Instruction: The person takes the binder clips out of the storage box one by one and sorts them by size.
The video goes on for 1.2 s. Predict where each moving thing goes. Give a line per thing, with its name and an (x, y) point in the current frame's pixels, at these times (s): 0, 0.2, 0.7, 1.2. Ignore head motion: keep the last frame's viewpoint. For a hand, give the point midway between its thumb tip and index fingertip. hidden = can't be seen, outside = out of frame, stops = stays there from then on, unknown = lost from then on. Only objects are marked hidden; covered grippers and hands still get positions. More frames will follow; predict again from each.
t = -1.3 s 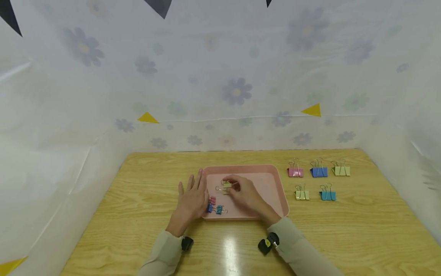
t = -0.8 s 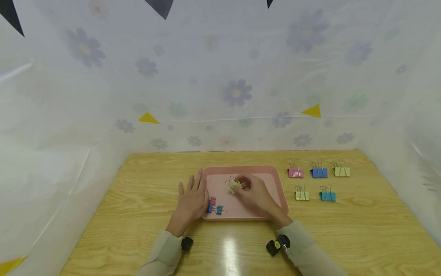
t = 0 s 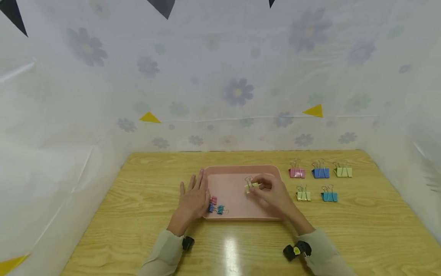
medium yellow binder clip: (251, 187) (254, 186) (264, 186) (278, 184)
right hand: (252, 186) (255, 186) (264, 186) (280, 183)

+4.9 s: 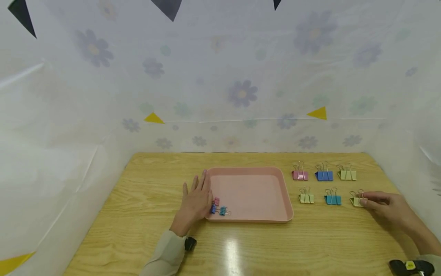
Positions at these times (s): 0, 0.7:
right hand: (362, 199) (367, 190)

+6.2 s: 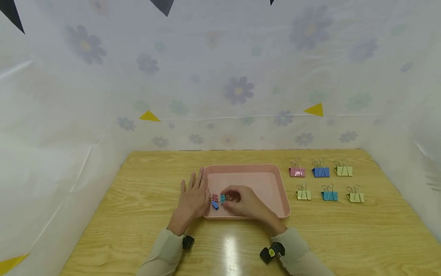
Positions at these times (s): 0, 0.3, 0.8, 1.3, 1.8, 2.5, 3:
small teal binder clip: (223, 199) (228, 192) (239, 186) (244, 184) (258, 194) (265, 193) (277, 196)
right hand: (224, 200) (228, 194) (240, 186) (246, 185) (261, 192) (270, 191) (282, 194)

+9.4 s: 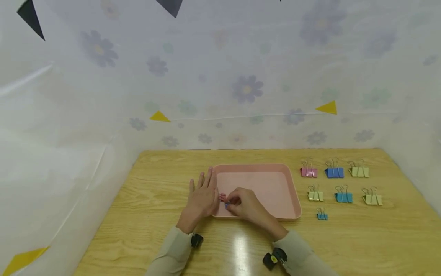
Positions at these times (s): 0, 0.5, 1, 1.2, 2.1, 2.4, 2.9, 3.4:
small blue binder clip: (227, 205) (231, 201) (244, 201) (247, 201) (259, 203) (265, 202) (276, 204) (293, 207)
right hand: (228, 206) (231, 199) (244, 199) (248, 200) (261, 202) (267, 202) (279, 202) (297, 205)

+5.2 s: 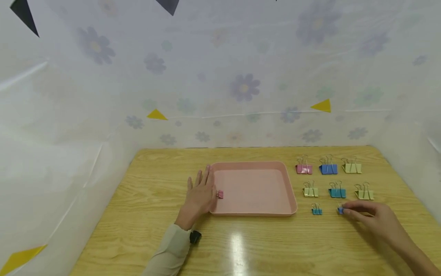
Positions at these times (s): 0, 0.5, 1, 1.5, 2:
right hand: (346, 210) (346, 211) (347, 209) (348, 197) (328, 193)

